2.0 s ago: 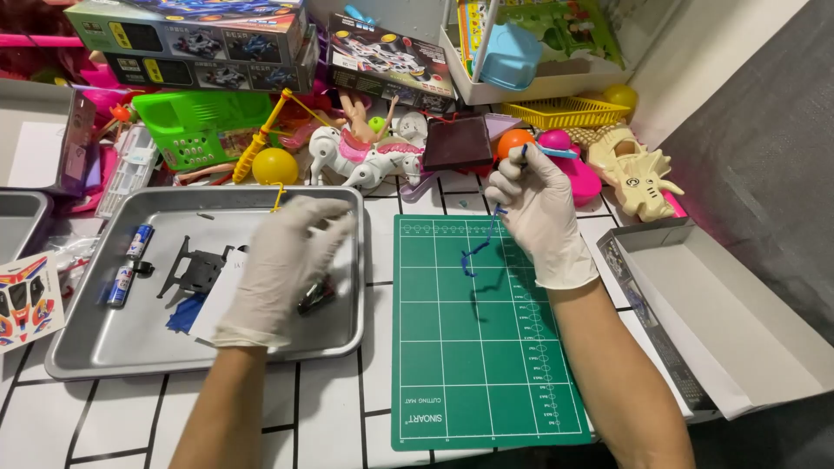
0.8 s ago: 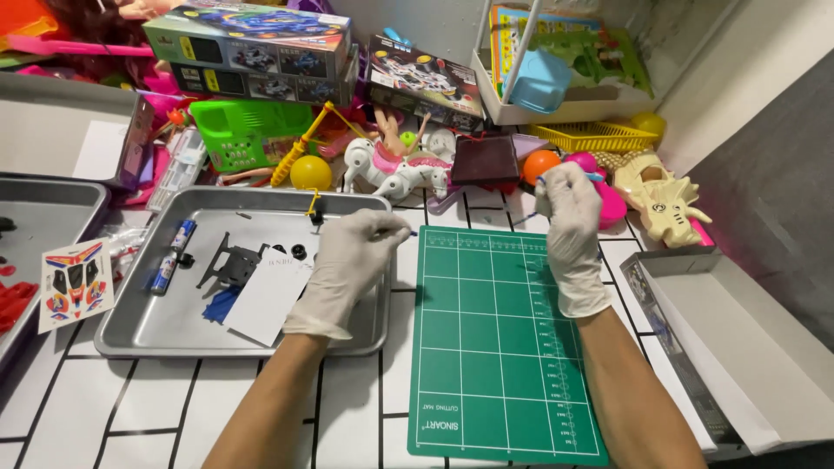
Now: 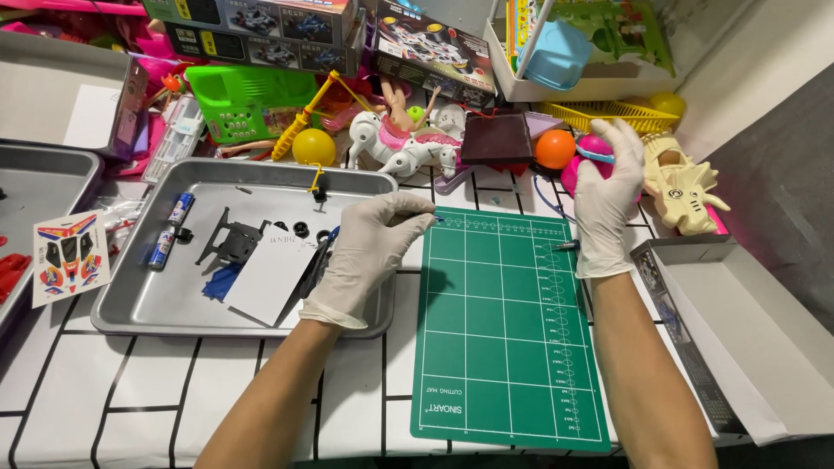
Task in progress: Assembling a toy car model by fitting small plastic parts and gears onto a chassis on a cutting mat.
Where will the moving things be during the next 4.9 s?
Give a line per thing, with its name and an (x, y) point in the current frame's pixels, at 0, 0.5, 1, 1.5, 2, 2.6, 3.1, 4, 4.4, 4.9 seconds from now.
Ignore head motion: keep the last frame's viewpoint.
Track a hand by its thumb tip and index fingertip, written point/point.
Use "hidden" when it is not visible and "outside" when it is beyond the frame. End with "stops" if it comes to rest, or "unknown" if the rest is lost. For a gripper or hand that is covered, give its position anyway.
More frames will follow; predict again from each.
small blue plastic clip: (437, 218) (435, 239) (433, 231) (436, 252) (369, 251) hidden hidden hidden hidden hidden
striped sticker sheet with white back: (270, 276) (270, 276) (270, 276) (270, 276) (270, 276) (263, 264) (357, 252) (336, 230) stops
black toy car chassis: (236, 244) (236, 244) (236, 244) (236, 244) (236, 244) (236, 244) (283, 265) (269, 269) (270, 261) (464, 316)
left hand: (431, 221)/(435, 206) (431, 246)/(439, 229) (421, 226)/(435, 221) (410, 160)/(421, 147) (291, 179)/(286, 158) (215, 244)/(205, 220) (257, 235)/(254, 210) (219, 262)/(194, 206) (256, 290)/(246, 270) (396, 359)/(396, 343)
right hand: (588, 164)/(596, 124) (432, 236)/(429, 245) (442, 232)/(433, 235) (443, 249)/(434, 243) (369, 258)/(348, 243) (297, 247)/(280, 223) (386, 244)/(382, 253) (345, 254)/(321, 229) (341, 227)/(333, 209) (484, 279)/(477, 253)

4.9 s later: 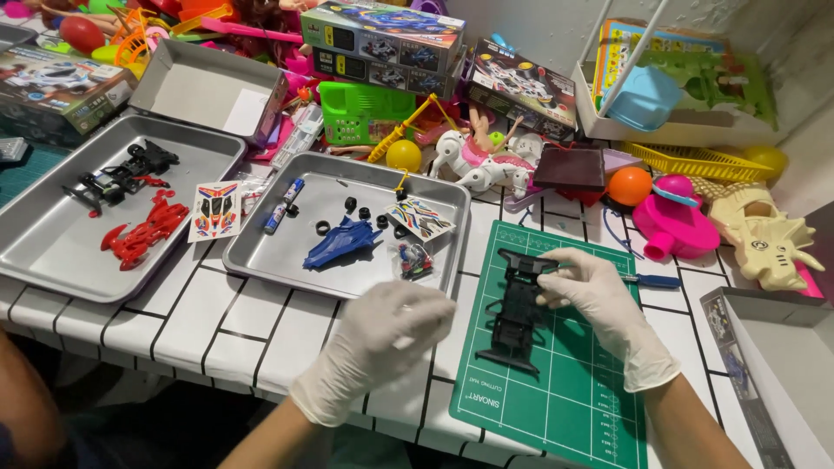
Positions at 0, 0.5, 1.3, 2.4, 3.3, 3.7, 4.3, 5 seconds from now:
black toy car chassis: (516, 313) (508, 312) (509, 318) (504, 324) stops
blue toy car body shell: (343, 242) (356, 239) hidden (290, 234) stops
small clear plastic parts bag: (413, 261) (413, 261) (416, 250) (426, 203) (400, 220) (407, 214) (400, 230) (381, 207)
left hand: (452, 326)/(455, 309) (360, 263)/(363, 226) (412, 235)/(429, 219) (422, 197)/(414, 172) (400, 185)/(403, 185) (413, 200)/(404, 189) (408, 212)/(404, 201) (367, 171)/(366, 169)
right hand: (540, 282)/(536, 259) (530, 289)/(531, 265) (506, 260)/(494, 243) (420, 213)/(441, 179) (402, 209)/(404, 209) (404, 194)/(415, 174) (385, 219)/(398, 233) (395, 196)/(401, 215)

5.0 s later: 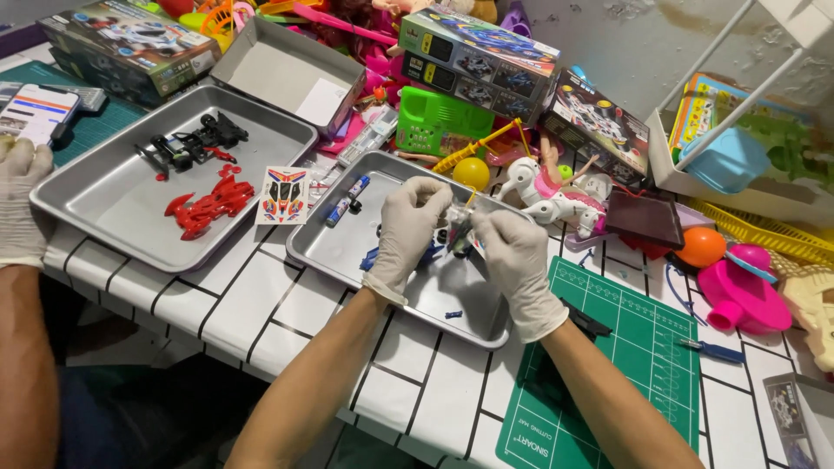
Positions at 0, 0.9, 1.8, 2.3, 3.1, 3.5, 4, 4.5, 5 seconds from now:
small clear plastic parts bag: (459, 228) (460, 233) (455, 210) (451, 215) (470, 230) (469, 225) (480, 221) (491, 223) (637, 257)
left hand: (447, 188)/(446, 185) (457, 205)/(461, 202) (431, 192)/(443, 191) (436, 189)/(445, 188) (458, 225)/(454, 188) (454, 214)/(461, 199) (477, 235)/(477, 210) (468, 226)/(466, 206) (451, 207)/(468, 202)
right hand: (476, 220)/(478, 240) (467, 214)/(466, 205) (475, 196)/(473, 192) (464, 223)/(469, 215) (475, 213)/(477, 203) (483, 206)/(483, 194) (488, 209)/(491, 197) (511, 221)/(515, 208) (670, 257)/(675, 243)

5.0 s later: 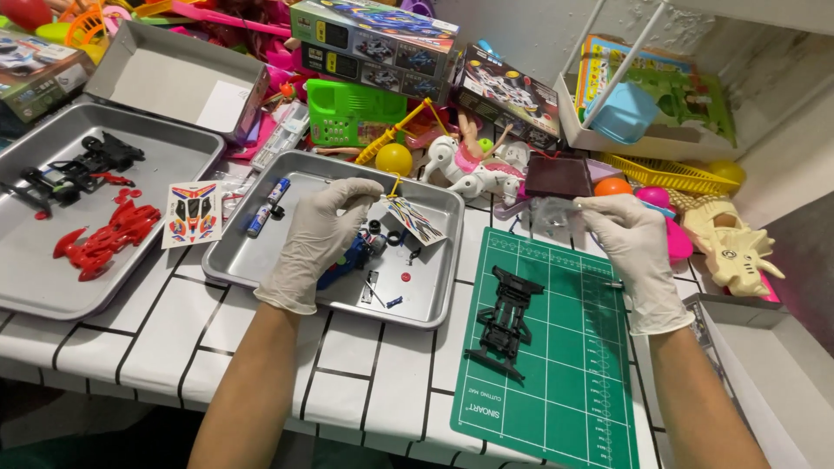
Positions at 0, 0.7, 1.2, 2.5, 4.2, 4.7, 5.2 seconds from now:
small clear plastic parts bag: (554, 216) (608, 217) (620, 214) (584, 220) (551, 229) stops
left hand: (370, 197)/(385, 190) (383, 209)/(392, 200) (392, 216)/(400, 205) (370, 205)/(377, 195) (363, 218)/(377, 193) (327, 202)/(341, 178) (315, 196)/(323, 170)
right hand: (581, 212)/(583, 198) (635, 218)/(635, 213) (622, 202)/(631, 197) (600, 225)/(597, 221) unknown

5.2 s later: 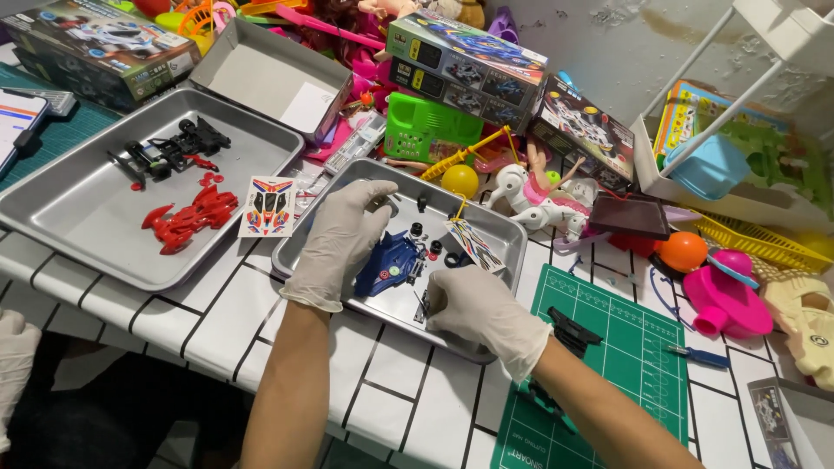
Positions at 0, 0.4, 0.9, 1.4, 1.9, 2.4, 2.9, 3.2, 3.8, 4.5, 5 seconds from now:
thin metal axle: (422, 305) (499, 302) (608, 299) (618, 303) (634, 315) (625, 340) (629, 344) (628, 344) (622, 343) (620, 345) (618, 349)
small black toy wheel: hidden hidden hidden hidden (606, 311) (601, 329) (611, 331) (609, 326) (607, 330) (602, 335) (612, 344)
left hand: (386, 210)/(398, 186) (401, 217)/(411, 197) (440, 237)/(440, 229) (439, 249)/(442, 236) (603, 326)/(622, 304) (606, 345)/(616, 316) (604, 340)/(618, 321) (605, 336)/(620, 318) (602, 340)/(620, 322) (598, 342)/(614, 325) (600, 343)/(621, 332)
right hand: (435, 323)/(436, 303) (469, 297)/(447, 285) (605, 319)/(605, 303) (619, 316)/(619, 298) (643, 324)/(641, 308) (646, 347)/(633, 335) (647, 356)/(645, 338) (644, 355)/(641, 334) (633, 355)/(630, 339) (631, 359)/(628, 345) (628, 356)/(613, 361)

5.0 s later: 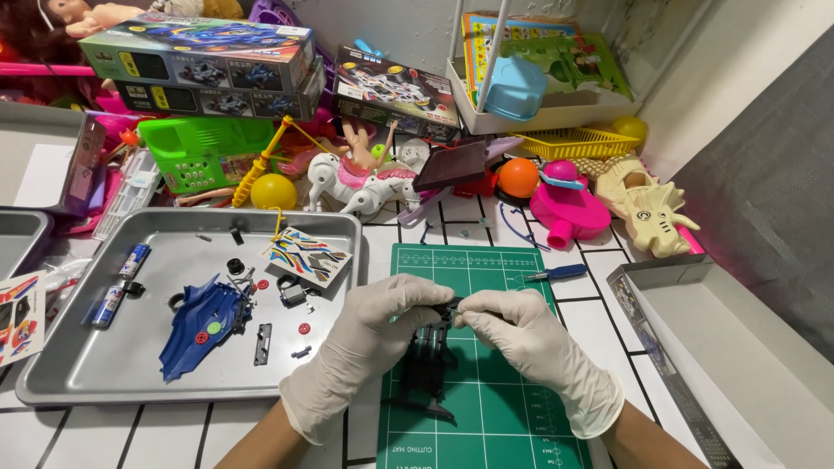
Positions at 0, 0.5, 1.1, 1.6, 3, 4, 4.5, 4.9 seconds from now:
thin metal axle: (456, 313) hidden hidden hidden hidden (461, 323) (465, 332) (461, 337)
small black toy wheel: (444, 311) (446, 312) (450, 297) (451, 320) (450, 321) (446, 325) (452, 336) (450, 342)
left hand: (437, 314)/(445, 296) (437, 313)/(448, 296) (455, 304)/(461, 277) (452, 312)/(464, 315) (456, 323)/(464, 304) (449, 326)/(455, 314) (447, 347)/(456, 327) (448, 350)/(455, 332)
right hand: (463, 317)/(455, 327) (463, 320)/(459, 312) (470, 295)/(455, 298) (465, 318)/(457, 320) (480, 311)/(455, 322) (484, 313)/(465, 322) (506, 323)/(474, 321) (497, 324)/(467, 324)

